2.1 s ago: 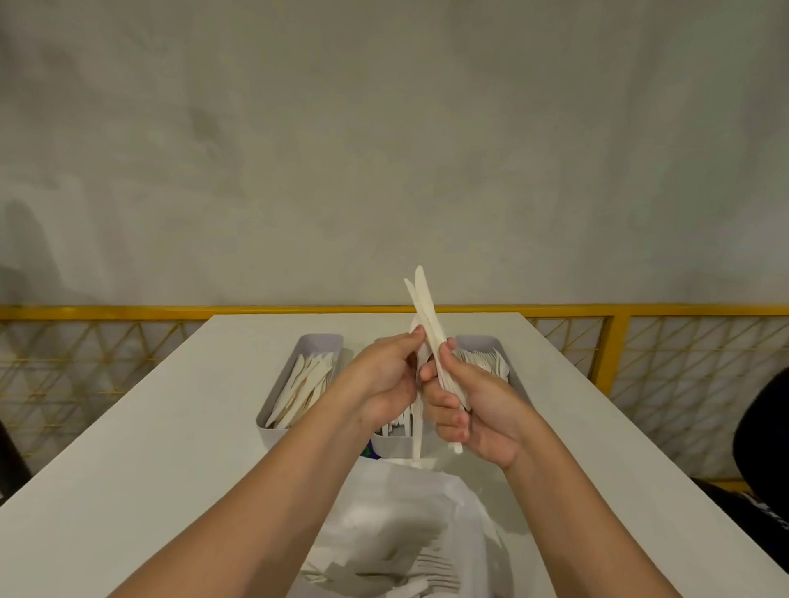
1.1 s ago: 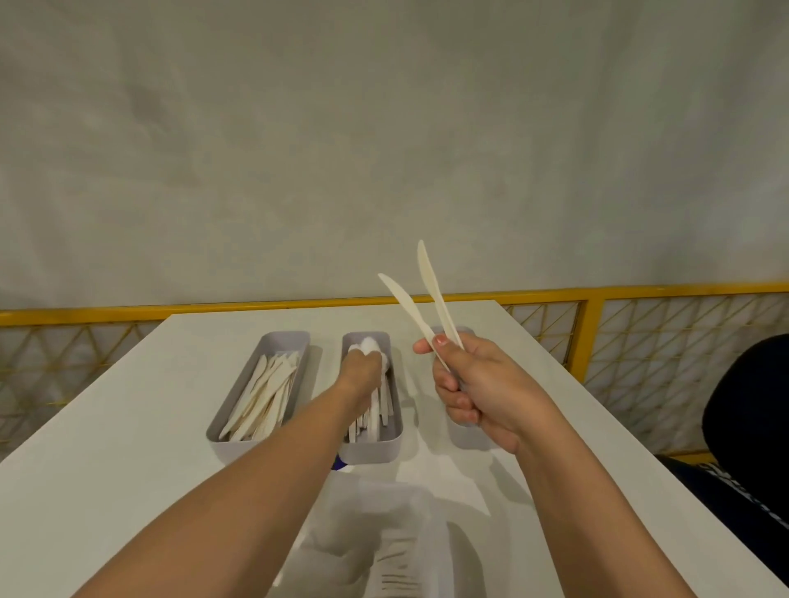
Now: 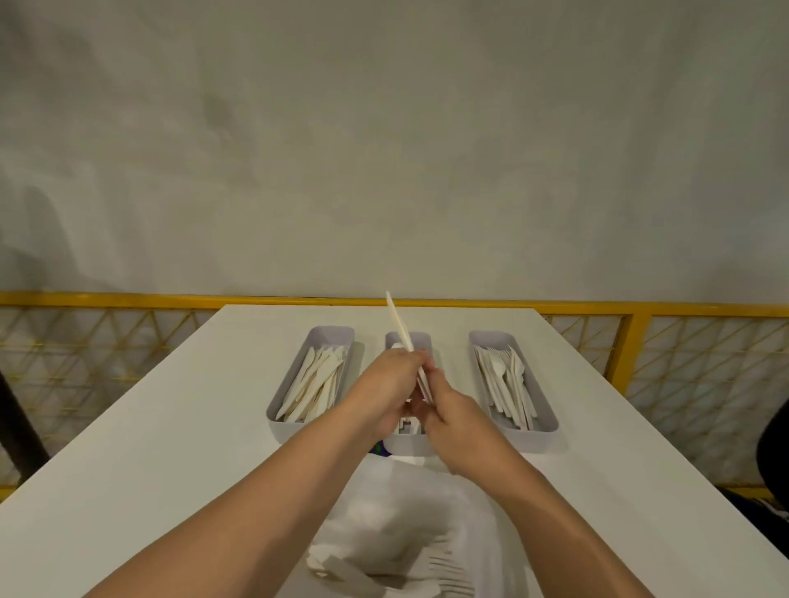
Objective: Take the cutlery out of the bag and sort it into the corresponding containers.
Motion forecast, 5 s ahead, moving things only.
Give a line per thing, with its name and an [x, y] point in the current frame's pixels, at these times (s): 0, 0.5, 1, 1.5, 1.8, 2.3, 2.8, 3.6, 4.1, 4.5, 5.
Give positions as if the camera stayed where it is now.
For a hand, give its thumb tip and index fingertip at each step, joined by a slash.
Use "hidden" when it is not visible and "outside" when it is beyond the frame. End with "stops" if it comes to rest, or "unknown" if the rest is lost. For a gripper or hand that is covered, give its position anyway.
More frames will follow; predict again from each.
pair of white plastic knives: [409, 348] [316, 371] hidden hidden hidden hidden hidden hidden hidden hidden hidden
white plastic bag: [407, 533] [407, 533] [407, 533] outside outside outside outside [403, 548] stops
handful of white plastic spoons and forks: hidden hidden hidden hidden [388, 595] [390, 590] [379, 573] [408, 458] [447, 393] [472, 364] [512, 366]
white plastic fork: hidden hidden hidden hidden hidden hidden hidden hidden hidden [440, 417] [425, 377]
left hand: [426, 352]/[438, 364] [310, 371]/[308, 369] [347, 405]/[352, 404] outside/[334, 530] outside/[331, 520] outside/[337, 501] [323, 591]/[337, 485] [326, 575]/[339, 489] [391, 520]/[395, 453] [452, 435]/[428, 455] [384, 380]/[388, 382]
right hand: [416, 394]/[412, 348] [353, 469]/[345, 456] [351, 561]/[347, 543] outside/[339, 557] outside/[368, 594] outside outside/[365, 588] [374, 444]/[369, 461] [422, 360]/[416, 361] [454, 332]/[446, 345] [502, 330]/[493, 337]

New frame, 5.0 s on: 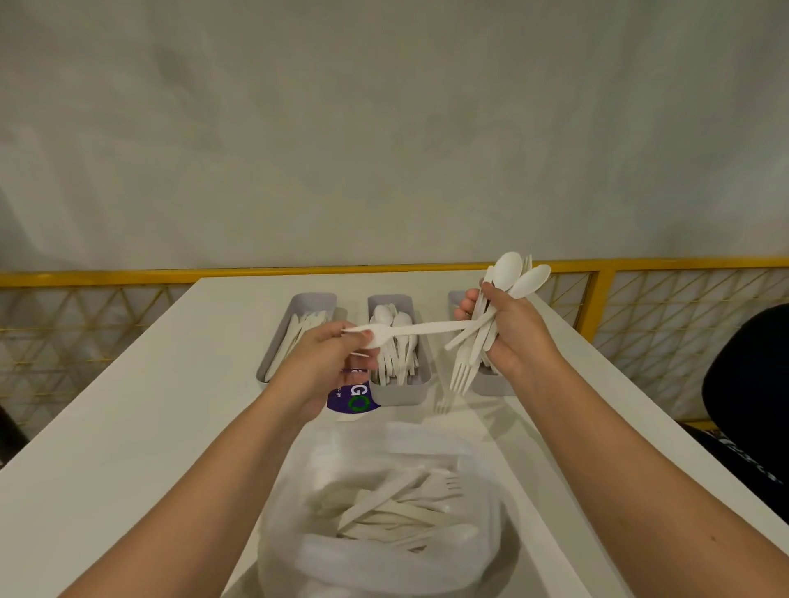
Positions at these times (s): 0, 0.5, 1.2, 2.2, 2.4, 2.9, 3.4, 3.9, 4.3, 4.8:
handful of white plastic spoons and forks: [489, 314] [533, 298] [545, 291] [520, 305] [519, 304] [521, 308] [518, 316] [503, 315] [499, 318] [509, 308]
white plastic fork: [409, 329] [415, 334] [485, 322] hidden hidden hidden hidden hidden hidden hidden
pair of white plastic spoons: hidden hidden hidden [488, 252] [459, 224] [488, 262] [493, 263] [404, 270] [401, 332] hidden
left hand: [371, 334]/[374, 336] [410, 294]/[418, 297] [482, 304]/[478, 300] [472, 218]/[477, 220] [441, 184]/[451, 188] [508, 221]/[520, 233] [501, 236]/[507, 254] [401, 241]/[407, 239] [394, 308]/[380, 307] [453, 299]/[437, 294]
right hand: [480, 282]/[472, 288] [509, 270]/[505, 273] [520, 269]/[518, 269] [488, 279]/[479, 283] [487, 284]/[470, 287] [489, 284]/[477, 288] [481, 289]/[481, 294] [474, 294]/[457, 296] [472, 295]/[454, 297] [490, 278]/[477, 277]

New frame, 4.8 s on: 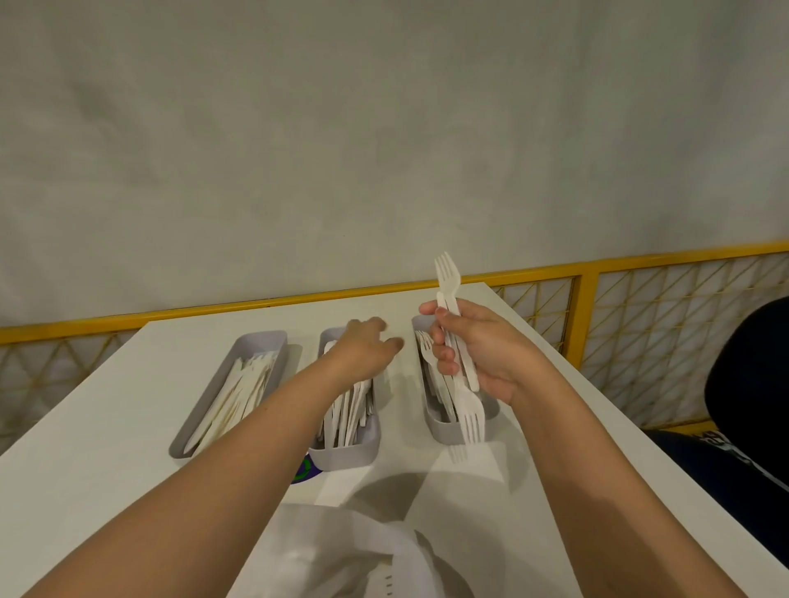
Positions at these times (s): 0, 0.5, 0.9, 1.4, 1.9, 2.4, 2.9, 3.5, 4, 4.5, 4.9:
white plastic bag: [339, 555] [339, 555] [339, 555] [339, 555] [339, 555] [339, 555] [339, 555] outside outside [352, 572] [348, 559]
handful of white plastic spoons and forks: [457, 345] [489, 314] [443, 317] [466, 327] [447, 358] [444, 359] hidden hidden hidden hidden hidden
white plastic fork: [461, 376] [445, 350] [408, 344] [438, 373] hidden hidden hidden hidden hidden hidden hidden
handful of mixed white plastic cutlery: hidden hidden hidden hidden hidden hidden hidden outside outside [293, 547] [301, 476]
left hand: [399, 334]/[386, 328] [427, 378]/[446, 377] [392, 330]/[403, 325] [410, 319]/[417, 327] [421, 387]/[424, 373] [424, 379]/[420, 370] [331, 456]/[329, 458] outside/[270, 536] outside/[270, 563] outside/[268, 585] outside/[301, 566]
right hand: [432, 310]/[416, 311] [474, 301]/[460, 292] [436, 325]/[422, 309] [453, 337]/[448, 339] [438, 375]/[454, 338] [439, 376]/[445, 361] [339, 446]/[342, 455] outside/[275, 587] outside [288, 557]/[246, 539] [281, 450]/[260, 429]

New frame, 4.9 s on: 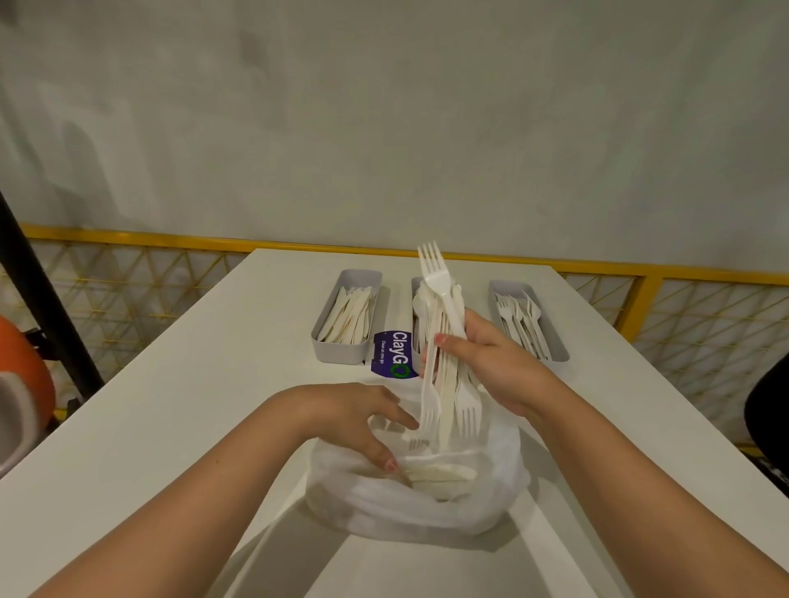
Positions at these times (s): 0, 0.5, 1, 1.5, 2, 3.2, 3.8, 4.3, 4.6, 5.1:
handful of mixed white plastic cutlery: [446, 351] [468, 309] [491, 272] [513, 290] [493, 299] [531, 315] [568, 323] [603, 320] [605, 317] [600, 314]
few white plastic forks: [428, 395] [442, 327] [465, 280] [466, 261] [440, 246] [484, 273] [509, 276] [533, 279] [533, 318] hidden
white plastic knife: hidden hidden hidden hidden hidden [532, 325] [569, 333] [598, 323] [601, 321] [593, 314]
left hand: [402, 465]/[421, 421] [435, 389]/[438, 369] [471, 290]/[473, 293] [442, 259]/[442, 262] [462, 215]/[457, 225] [485, 258]/[497, 259] [516, 253]/[524, 254] [541, 278]/[542, 282] [545, 314]/[524, 292] [560, 276]/[561, 302]
right hand: [433, 333]/[422, 314] [465, 287]/[452, 274] [486, 249]/[482, 242] [512, 266]/[505, 262] [479, 275]/[475, 272] [495, 277]/[493, 274] [524, 301]/[532, 303] [565, 275]/[587, 292] [577, 270]/[590, 287] [594, 254]/[588, 276]

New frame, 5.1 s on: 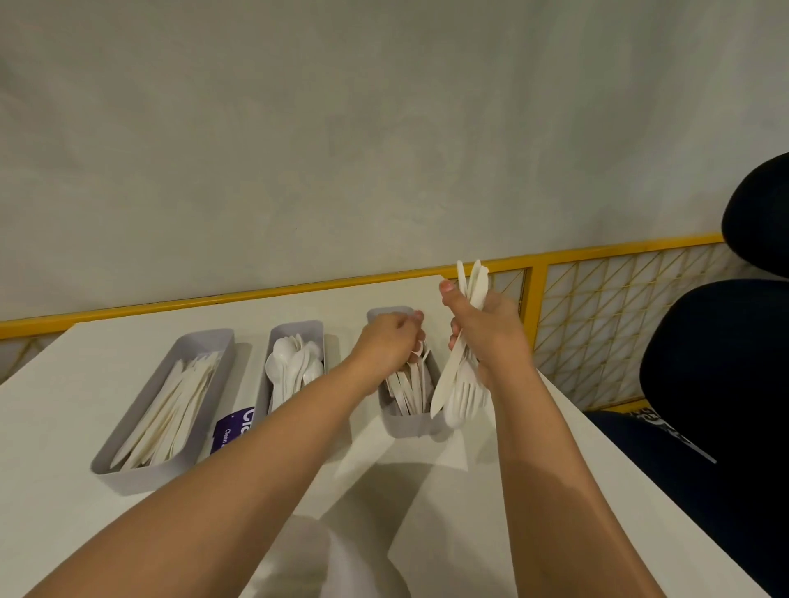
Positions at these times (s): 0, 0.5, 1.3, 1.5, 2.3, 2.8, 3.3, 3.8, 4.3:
handful of mixed white plastic cutlery: [465, 348] [429, 362] [385, 388] [384, 388] [402, 367] [418, 360] [397, 366] [393, 367] [392, 373]
white plastic knife: [457, 349] [418, 360] [156, 384] [159, 407] hidden hidden hidden hidden hidden
white plastic spoon: hidden hidden hidden hidden [390, 392] [287, 340] [271, 379] [290, 384] hidden
white plastic knife: hidden hidden hidden hidden hidden [411, 357] [391, 370] [384, 376] [383, 361]
left hand: [418, 307]/[426, 336] [421, 363]/[421, 376] [162, 388]/[153, 395] [164, 402]/[151, 407] [384, 432]/[373, 431] [233, 283]/[240, 286] [268, 328]/[277, 334] [294, 339]/[292, 318] [358, 387]/[344, 409]
right hand: [442, 278]/[445, 304] [390, 287]/[399, 316] [346, 316]/[342, 339] [345, 318]/[341, 343] [404, 302]/[388, 320] [428, 305]/[415, 318] [398, 306]/[384, 318] [388, 302]/[376, 318] [402, 305]/[387, 320]

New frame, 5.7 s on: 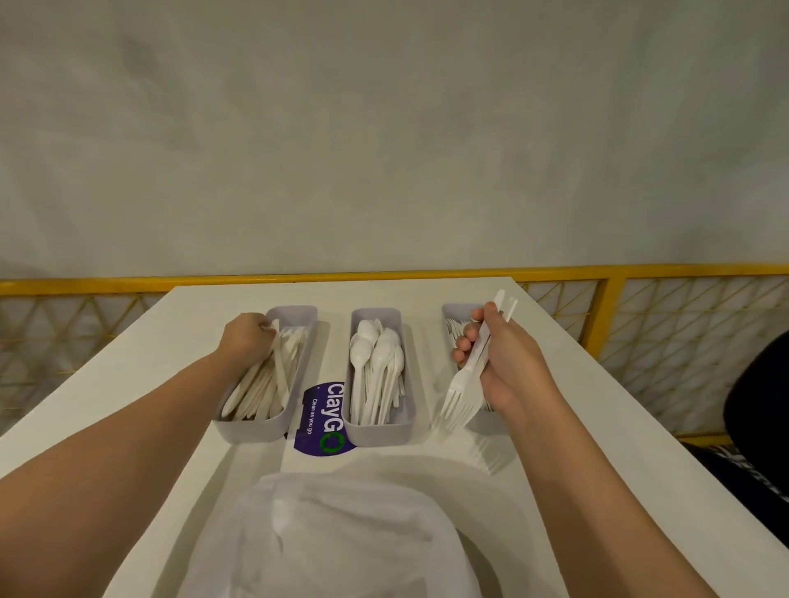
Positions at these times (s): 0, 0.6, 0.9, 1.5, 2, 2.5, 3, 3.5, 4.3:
white plastic bag: [333, 540] [333, 540] [333, 540] [333, 540] [333, 540] [333, 540] [333, 540] [333, 540] [340, 597]
handful of mixed white plastic cutlery: [475, 364] [472, 363] [481, 356] [457, 371] [505, 325] [477, 350] [469, 370] stops
left hand: [268, 329]/[266, 323] [390, 313]/[392, 318] [486, 387]/[494, 396] [424, 377]/[426, 384] [447, 311]/[450, 287] [451, 388]/[457, 361] [451, 381]/[450, 350] [297, 529]/[312, 540] outside/[309, 518]
right hand: [484, 304]/[467, 313] [485, 299]/[471, 310] [494, 287]/[477, 304] [465, 315]/[461, 301] [513, 330]/[491, 338] [477, 373]/[480, 352] [468, 344]/[459, 336] [315, 553]/[309, 571] outside

